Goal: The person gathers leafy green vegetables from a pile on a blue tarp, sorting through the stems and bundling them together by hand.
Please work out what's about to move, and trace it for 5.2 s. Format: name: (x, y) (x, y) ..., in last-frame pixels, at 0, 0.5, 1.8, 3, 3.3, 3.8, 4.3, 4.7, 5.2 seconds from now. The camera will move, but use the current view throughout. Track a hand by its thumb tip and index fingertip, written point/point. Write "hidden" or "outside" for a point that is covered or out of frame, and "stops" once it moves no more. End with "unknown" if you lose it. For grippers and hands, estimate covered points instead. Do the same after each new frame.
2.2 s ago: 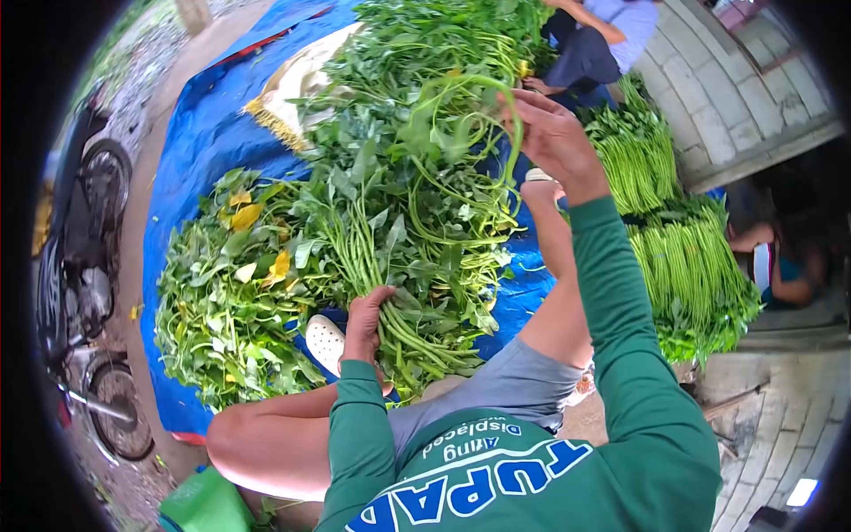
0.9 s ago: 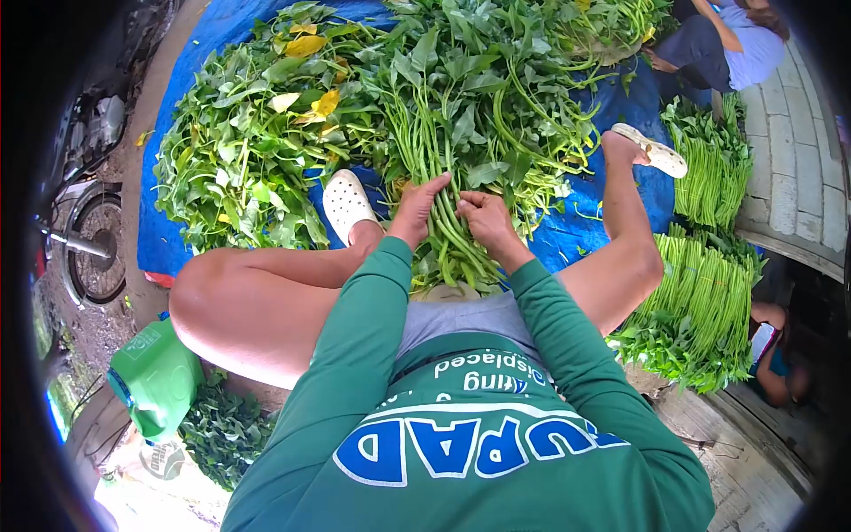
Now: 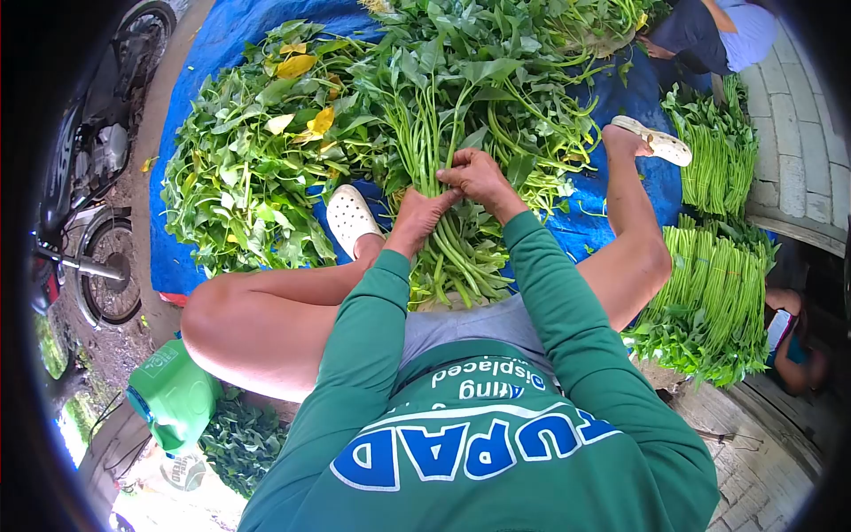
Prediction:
bunch of water spinach: (422, 153) (423, 149) (386, 123) (413, 134) (415, 138) (418, 147) (418, 154) (420, 157) (407, 134)
water spinach stem: (456, 126) (514, 102) (402, 99) hidden hidden hidden hidden hidden hidden
water spinach stem: hidden hidden (549, 122) (600, 106) (562, 91) (440, 136) (452, 146) hidden hidden
left hand: (460, 191)/(452, 186) (457, 184)/(438, 186) (417, 152)/(413, 151) (441, 166)/(438, 171) (440, 168)/(440, 180) (436, 174)/(448, 187) (445, 178)/(450, 187) (450, 183)/(447, 192) (438, 168)/(435, 169)
right hand: (440, 173)/(451, 168) (490, 154)/(502, 147) (563, 132)/(565, 128) (593, 147)/(588, 129) (559, 140)/(562, 115) (452, 185)/(451, 188) (477, 172)/(482, 175) (441, 204)/(448, 217) (435, 66)/(432, 74)

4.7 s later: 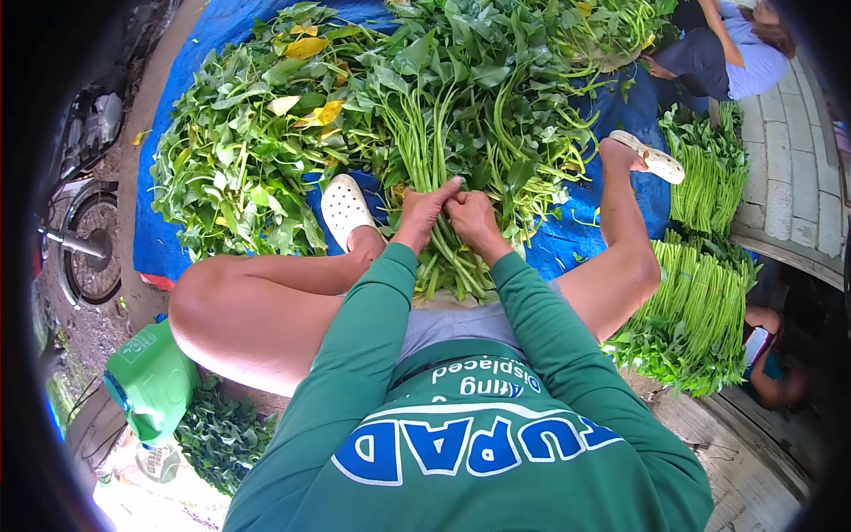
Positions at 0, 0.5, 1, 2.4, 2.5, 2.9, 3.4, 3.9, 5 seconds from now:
bunch of water spinach: (425, 153) (419, 128) (411, 114) (402, 99) (395, 98) (396, 97) (413, 108) (427, 120) (417, 119)
water spinach stem: hidden hidden hidden (508, 104) (520, 104) (575, 79) (581, 102) (552, 107) (556, 118)
left hand: (454, 181)/(448, 190) (448, 165)/(445, 166) (436, 137)/(433, 143) (433, 130)/(428, 133) (425, 129)/(420, 133) (435, 135)/(429, 142) (446, 142)/(442, 150) (462, 141)/(459, 150) (454, 145)/(452, 149)
right hand: (442, 201)/(448, 215) (454, 64)/(449, 71) (474, 247)/(478, 218) (507, 132)/(509, 124) (525, 127)/(523, 119) (582, 91)/(573, 81) (584, 110)/(577, 96) (558, 124)/(560, 109) (567, 166)/(566, 147)

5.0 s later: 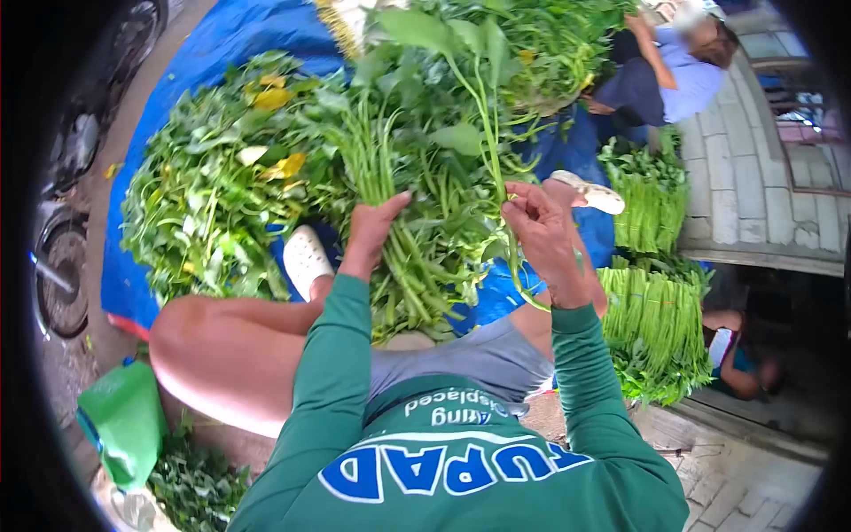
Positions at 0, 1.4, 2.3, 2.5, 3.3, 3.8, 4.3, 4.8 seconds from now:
bunch of water spinach: (374, 173) (376, 164) (349, 157) (343, 157) (337, 146) (333, 141) (346, 149) (365, 153)
water spinach stem: hidden hidden hidden hidden hidden (451, 173) (508, 173) (567, 177)
left hand: (407, 196)/(404, 200) (398, 185)/(397, 189) (378, 166)/(372, 170) (376, 164)/(370, 168) (365, 160)/(360, 165) (366, 159)/(361, 167) (377, 166)/(374, 173) (397, 177)/(392, 187)
right hand: (507, 208)/(505, 191) (435, 286)/(439, 272) (443, 266)/(441, 257) (436, 260)/(438, 258) (429, 270)/(434, 265) (443, 195)/(448, 191) (513, 185)/(507, 179) (571, 199)/(567, 186)

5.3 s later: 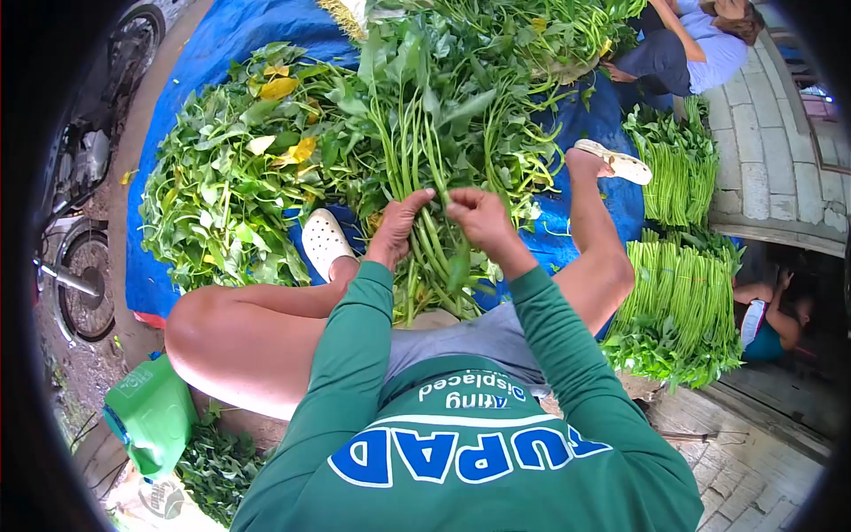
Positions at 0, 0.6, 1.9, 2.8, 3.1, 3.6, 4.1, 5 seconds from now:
bunch of water spinach: (404, 166) (398, 171) (320, 128) (350, 132) (360, 137) (386, 168) (392, 178) (373, 167)
water spinach stem: hidden hidden (489, 166) (529, 159) (533, 157) (534, 95) hidden hidden
left hand: (432, 193)/(436, 197) (424, 184)/(423, 191) (354, 129)/(350, 137) (387, 147)/(384, 154) (396, 153)/(392, 159) (418, 186)/(418, 192) (416, 193)/(424, 202) (404, 188)/(398, 186)
right hand: (448, 207)/(448, 196) (426, 229)/(427, 212) (478, 202)/(480, 197) (546, 156)/(526, 161) (540, 181)/(537, 175) (540, 138)/(541, 128) (428, 212)/(425, 212) (419, 231)/(416, 227)

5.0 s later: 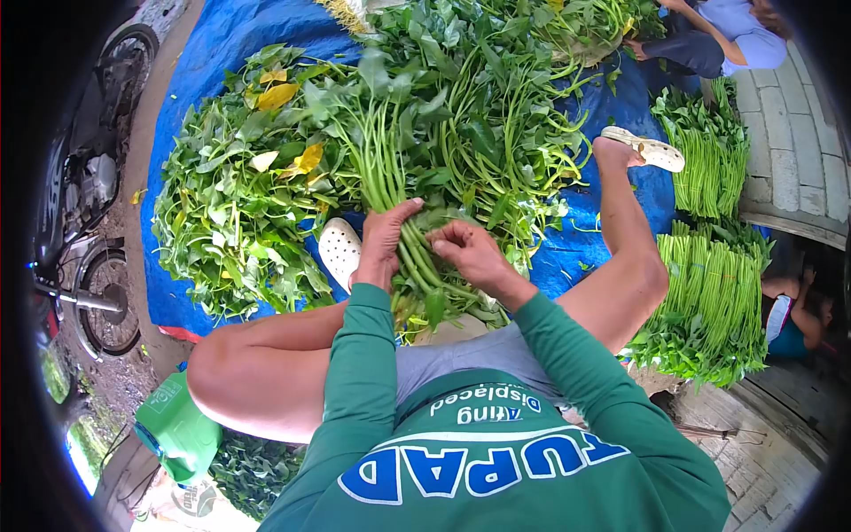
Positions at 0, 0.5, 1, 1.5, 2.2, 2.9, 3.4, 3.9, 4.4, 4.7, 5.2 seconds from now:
bunch of water spinach: (383, 180) (358, 163) (379, 149) (401, 171) (404, 185) (368, 167) (344, 174) (286, 160) (316, 150) (332, 149) (360, 156)
water spinach stem: hidden (465, 83) (604, 88) (605, 139) hidden hidden hidden hidden hidden hidden hidden
water spinach stem: hidden hidden hidden hidden hidden hidden hidden hidden (475, 114) (551, 116) (628, 123)
left hand: (418, 202)/(412, 198) (394, 182)/(377, 173) (416, 173)/(403, 166) (438, 191)/(430, 184) (435, 202)/(432, 198) (400, 170)/(403, 168) (377, 167)/(380, 167) (329, 160)/(327, 163) (361, 153)/(354, 156) (379, 160)/(375, 163) (406, 172)/(400, 171)
right hand: (437, 246)/(434, 241) (454, 111)/(456, 107) (612, 105)/(615, 80) (609, 159)/(611, 138) (441, 225)/(456, 197) (466, 292)/(470, 272) (496, 281)/(492, 266) (456, 216)/(456, 216) (478, 141)/(488, 131) (561, 133)/(548, 125) (633, 163)/(618, 144)

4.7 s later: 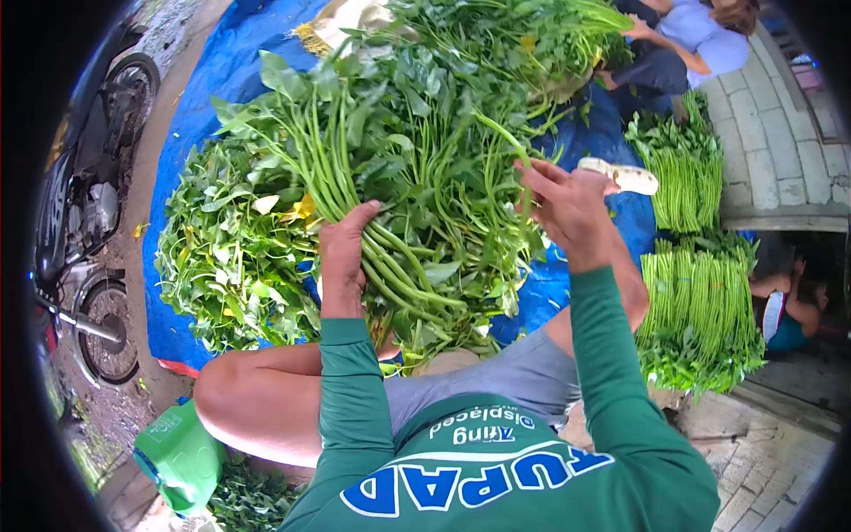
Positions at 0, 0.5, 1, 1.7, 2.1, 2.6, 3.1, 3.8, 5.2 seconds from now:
bunch of water spinach: (332, 193) (356, 200) (393, 216) (390, 214) (404, 214) (401, 226) (401, 224) (358, 210) (270, 201)
water spinach stem: (521, 154) (587, 152) (447, 227) (479, 190) (471, 158) hidden hidden hidden hidden
left hand: (374, 203)/(370, 205) (398, 213)/(392, 213) (424, 226)/(424, 221) (423, 228)/(419, 225) (437, 233)/(429, 229) (425, 238)/(427, 238) (427, 235)/(427, 236) (381, 212)/(389, 204) (303, 199)/(303, 203)
right hand: (530, 169)/(519, 163) (595, 187)/(581, 173) (470, 267)/(464, 259) (490, 204)/(485, 208) (489, 190)/(491, 188) (432, 243)/(434, 247) (434, 258)/(434, 257) (487, 299)/(487, 285) (467, 291)/(463, 273)

